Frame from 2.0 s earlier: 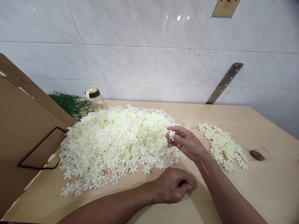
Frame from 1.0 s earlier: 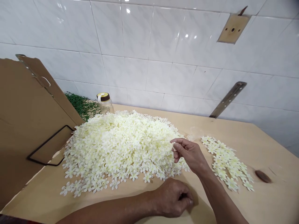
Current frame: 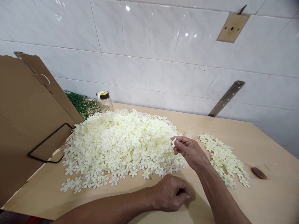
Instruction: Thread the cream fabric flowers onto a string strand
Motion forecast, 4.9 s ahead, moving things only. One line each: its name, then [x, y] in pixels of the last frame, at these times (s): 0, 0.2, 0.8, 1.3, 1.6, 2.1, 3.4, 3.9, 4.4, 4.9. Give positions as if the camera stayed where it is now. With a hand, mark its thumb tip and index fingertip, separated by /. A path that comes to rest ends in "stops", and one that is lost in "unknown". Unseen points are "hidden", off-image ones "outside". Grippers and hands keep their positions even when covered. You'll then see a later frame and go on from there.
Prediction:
cream fabric flower: [174, 143] [175, 143] [177, 141] [166, 144] [162, 141] [168, 146] [170, 147] [180, 139] [178, 142] [180, 140]
left hand: [186, 197]/[191, 201] [187, 197]/[192, 201] [177, 147]/[174, 139] [169, 148]/[168, 143] [163, 142]/[162, 148] [166, 144]/[164, 154] [171, 150]/[171, 160] [182, 167]/[184, 171] [179, 167]/[183, 171] [181, 170]/[185, 175]
right hand: [175, 141]/[172, 140] [176, 139]/[178, 146] [181, 138]/[180, 144] [170, 140]/[169, 151] [169, 142]/[163, 152] [167, 150]/[163, 142] [170, 146]/[165, 147] [179, 140]/[172, 137] [180, 140]/[174, 141] [179, 139]/[174, 136]

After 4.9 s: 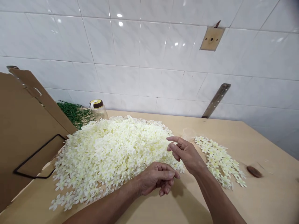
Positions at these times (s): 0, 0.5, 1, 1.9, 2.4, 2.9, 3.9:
cream fabric flower: [174, 144] [167, 145] [179, 141] [166, 151] [169, 152] [174, 152] [164, 155]
left hand: [175, 175]/[180, 180] [178, 183]/[182, 186] [181, 193]/[183, 194] [181, 209]/[188, 212] [180, 207]/[187, 212] [179, 177]/[180, 182] [163, 154]/[163, 158]
right hand: [172, 143]/[167, 141] [168, 145]/[163, 141] [180, 137]/[176, 145] [166, 152]/[162, 148] [171, 152]/[169, 160] [173, 154]/[172, 150] [167, 155]/[164, 154]

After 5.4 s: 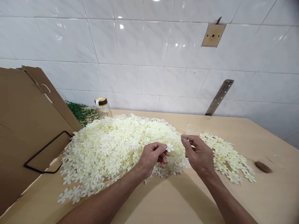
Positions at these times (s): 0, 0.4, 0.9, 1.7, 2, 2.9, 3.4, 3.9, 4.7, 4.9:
left hand: [168, 146]/[168, 152] [168, 147]/[167, 153] [171, 148]/[169, 152] [168, 147]/[167, 152] [168, 147]/[167, 152] [169, 148]/[168, 153] [169, 147]/[168, 152] [172, 152]/[170, 151] [169, 155]/[168, 152] [169, 155]/[167, 152]
right hand: [183, 141]/[182, 139] [172, 150]/[170, 149] [174, 149]/[171, 151] [178, 144]/[178, 143] [172, 150]/[170, 149] [174, 146]/[174, 151] [173, 149]/[170, 149] [176, 145]/[175, 153] [177, 143]/[177, 151] [174, 145]/[174, 150]

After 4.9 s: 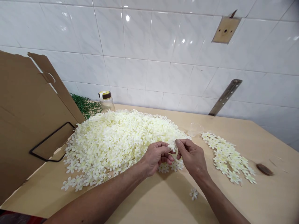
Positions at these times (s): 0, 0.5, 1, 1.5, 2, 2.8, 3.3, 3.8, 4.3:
cream fabric flower: [173, 146] [173, 146] [169, 145] [168, 144] [167, 144] [171, 147] stops
cream fabric flower: [194, 194] [194, 194] [194, 194] [188, 187] [180, 138] [174, 147] stops
left hand: [171, 151]/[169, 148] [175, 147]/[172, 150] [172, 145]/[170, 148] stops
right hand: [177, 142]/[176, 147] [178, 141]/[177, 146] [186, 150]/[188, 154] [192, 183]/[193, 187] [180, 139]/[177, 138] [176, 145]/[175, 149] [175, 148]/[172, 148] [173, 149]/[171, 147] [174, 146]/[173, 149]

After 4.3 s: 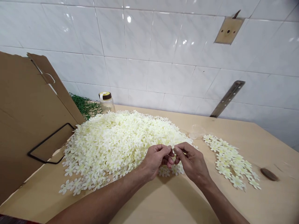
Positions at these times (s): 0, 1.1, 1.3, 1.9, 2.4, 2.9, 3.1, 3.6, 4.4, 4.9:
cream fabric flower: [174, 150] [175, 150] [176, 149] [180, 146] [182, 143] hidden hidden hidden hidden hidden
left hand: [174, 147]/[173, 154] [176, 149]/[174, 153] [176, 149]/[173, 153] [170, 145]/[168, 148] [172, 148]/[170, 151] [173, 147]/[171, 151] [173, 147]/[172, 151] [173, 147]/[172, 151] [174, 148]/[172, 149] [174, 153]/[175, 151]
right hand: [176, 149]/[174, 152] [177, 146]/[175, 150] [176, 148]/[173, 148] [184, 143]/[182, 147] [183, 144]/[183, 143] [174, 151]/[171, 150] [176, 151]/[172, 150] [177, 149]/[175, 151] [176, 148]/[174, 149] [175, 149]/[171, 147]

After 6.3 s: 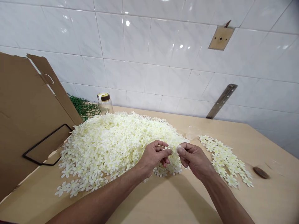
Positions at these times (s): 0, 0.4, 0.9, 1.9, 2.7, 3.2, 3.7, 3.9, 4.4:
left hand: [175, 151]/[168, 147] [173, 149]/[169, 151] [170, 146]/[170, 150] [169, 147]/[170, 146] [169, 153]/[170, 145] [171, 151]/[170, 154] [175, 151]/[172, 153] [174, 150]/[171, 153] [171, 151]/[168, 151]
right hand: [178, 148]/[180, 155] [181, 141]/[179, 143] [170, 152]/[168, 151] [172, 151]/[169, 151] [174, 150]/[173, 153] [173, 151]/[169, 151] [176, 150]/[173, 152] [175, 149]/[172, 151] [174, 148]/[174, 151]

